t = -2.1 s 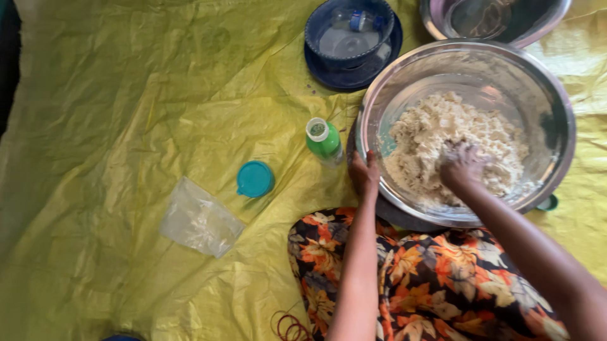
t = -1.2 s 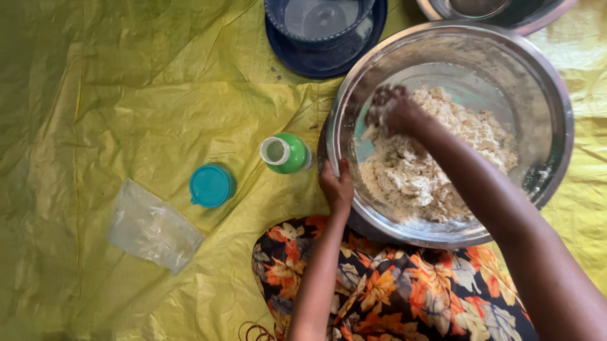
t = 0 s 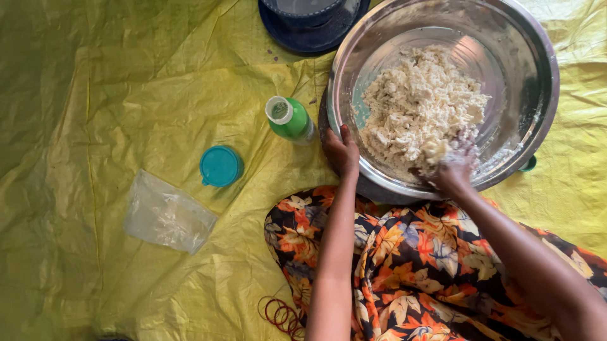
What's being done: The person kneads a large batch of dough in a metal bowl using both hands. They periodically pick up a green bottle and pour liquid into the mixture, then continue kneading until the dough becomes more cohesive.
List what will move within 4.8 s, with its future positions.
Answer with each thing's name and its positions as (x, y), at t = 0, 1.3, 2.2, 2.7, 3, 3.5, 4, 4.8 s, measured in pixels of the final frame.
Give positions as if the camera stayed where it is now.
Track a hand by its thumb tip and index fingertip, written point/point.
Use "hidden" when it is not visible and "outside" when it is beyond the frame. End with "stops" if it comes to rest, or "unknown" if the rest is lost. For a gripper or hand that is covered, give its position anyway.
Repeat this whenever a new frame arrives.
pale crumbly dough: (422, 112) (412, 116) (415, 112) (417, 121) (410, 127) (411, 128) (419, 122) (407, 112)
large steel mixing bowl: (443, 95) (429, 100) (432, 92) (433, 87) (426, 84) (438, 91) (446, 90) (439, 91)
left hand: (345, 124)/(339, 130) (337, 131)/(331, 137) (337, 129)/(333, 135) (337, 129)/(331, 133) (335, 132)/(330, 140) (339, 136)/(337, 143) (351, 128)/(328, 116) (345, 130)/(328, 127)
right hand: (429, 168)/(444, 158) (447, 118)/(443, 123) (424, 115)/(423, 105) (464, 73)/(471, 68) (424, 65)/(429, 58) (390, 131)/(390, 118) (398, 139)/(371, 114) (391, 72)/(387, 76)

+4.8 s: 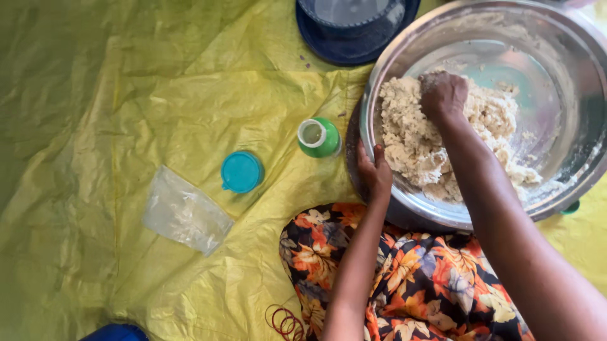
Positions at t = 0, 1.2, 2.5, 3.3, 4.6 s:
pale crumbly dough: (446, 133) (462, 160) (458, 162) (451, 145) (459, 150)
large steel mixing bowl: (488, 116) (483, 131) (489, 135) (496, 130) (496, 129)
left hand: (379, 145)/(361, 138) (375, 148)/(361, 139) (378, 151)/(370, 151) (384, 158)/(370, 156) (388, 157)/(377, 159)
right hand: (434, 89)/(429, 92) (503, 156)/(505, 113) (452, 164)/(429, 137) (455, 99)/(448, 91) (445, 167)/(447, 161)

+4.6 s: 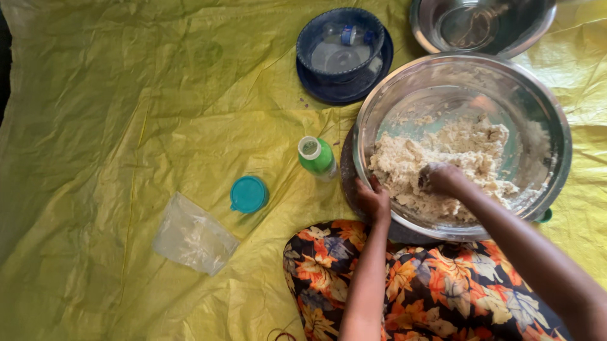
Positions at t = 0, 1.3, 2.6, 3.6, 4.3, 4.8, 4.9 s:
pale crumbly dough: (438, 170) (447, 170) (445, 173) (447, 161) stops
left hand: (373, 175)/(365, 178) (360, 178)/(372, 181) (359, 172)/(364, 177) (377, 168)/(366, 170) stops
right hand: (427, 186)/(430, 181) (392, 177)/(379, 168) (443, 154)/(438, 130) (411, 177)/(396, 136) (391, 144)/(388, 139) (467, 181)/(455, 163) (464, 176)/(459, 169)

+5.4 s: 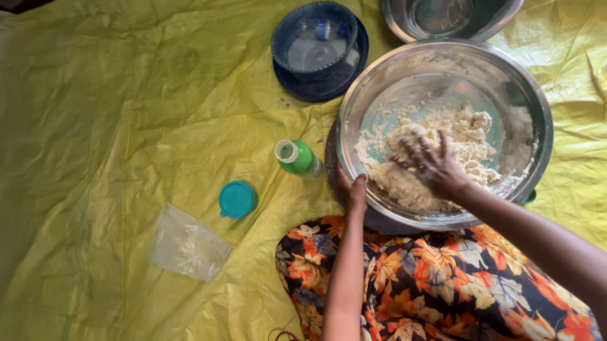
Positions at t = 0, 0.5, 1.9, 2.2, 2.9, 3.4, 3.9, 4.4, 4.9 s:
pale crumbly dough: (432, 158) (425, 156) (425, 154) (427, 153) (433, 151) (435, 153) (434, 149) (429, 151) (429, 140)
large steel mixing bowl: (444, 134) (443, 135) (438, 137) (440, 136) (436, 130) (439, 132) (435, 125) (434, 127) (443, 123)
left hand: (363, 177)/(339, 163) (359, 186)/(341, 166) (363, 186)/(343, 167) (365, 184)/(345, 168) (365, 189)/(348, 173) (363, 186)/(348, 168) (356, 175)/(340, 161) (353, 177)/(337, 164) (363, 176)/(358, 163)
right hand: (424, 173)/(393, 158) (386, 146)/(379, 143) (411, 174)/(404, 166) (391, 160)/(382, 141) (364, 118)/(367, 112) (407, 112)/(405, 97) (475, 147)/(434, 128) (437, 164)/(403, 125) (385, 137)/(370, 132)

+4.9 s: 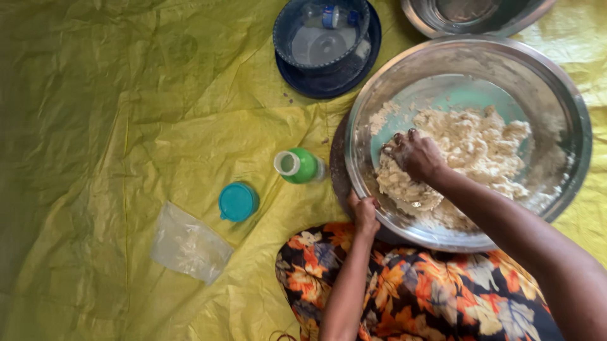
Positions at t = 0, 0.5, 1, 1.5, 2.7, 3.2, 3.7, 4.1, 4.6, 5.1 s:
pale crumbly dough: (451, 163) (446, 163) (451, 180) (457, 175) (446, 159) (446, 182) (448, 173) (454, 161) (444, 150) (439, 151)
left hand: (375, 197)/(370, 182) (372, 195)/(368, 182) (369, 186)/(371, 176) (371, 184)/(369, 171) (373, 183)/(369, 167) (372, 184)/(367, 167) (370, 186)/(361, 167) (372, 184)/(357, 161) (371, 182)/(361, 163) (370, 179)/(364, 160)
right hand: (401, 156)/(385, 149) (410, 138)/(407, 130) (457, 195)/(432, 171) (420, 189)/(400, 170) (395, 150)/(391, 127) (453, 204)/(425, 184) (440, 208)/(450, 163) (409, 184)/(386, 161) (386, 135)/(380, 129) (387, 133)/(389, 127)

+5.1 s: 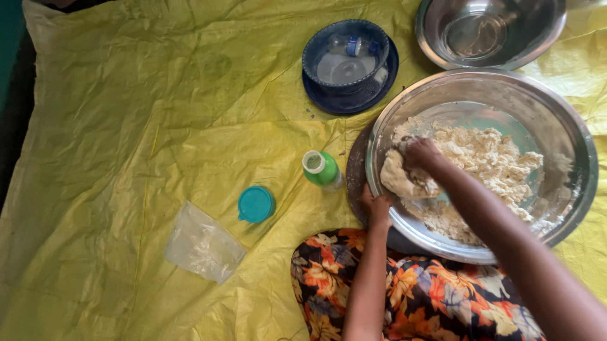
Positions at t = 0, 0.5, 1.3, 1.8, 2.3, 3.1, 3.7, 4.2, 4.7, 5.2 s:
pale crumbly dough: (455, 175) (456, 186) (457, 187) (464, 180) (459, 170) (473, 197) (468, 200) (464, 192) (458, 179) (461, 175)
large steel mixing bowl: (482, 166) (479, 170) (481, 171) (482, 173) (479, 172) (494, 178) (478, 178) (480, 170) (478, 162) (468, 166)
left hand: (386, 195)/(382, 176) (384, 195)/(381, 177) (385, 202)/(380, 186) (387, 202)/(379, 182) (391, 204)/(375, 171) (384, 187)/(379, 166) (377, 202)/(371, 181) stops
right hand: (405, 154)/(407, 149) (444, 199)/(414, 184) (394, 177)/(391, 160) (426, 145)/(439, 135) (443, 120)/(460, 115) (421, 194)/(409, 185) (469, 197)/(472, 189) (438, 223)/(438, 167) (395, 172)/(387, 164) (406, 158)/(401, 133)

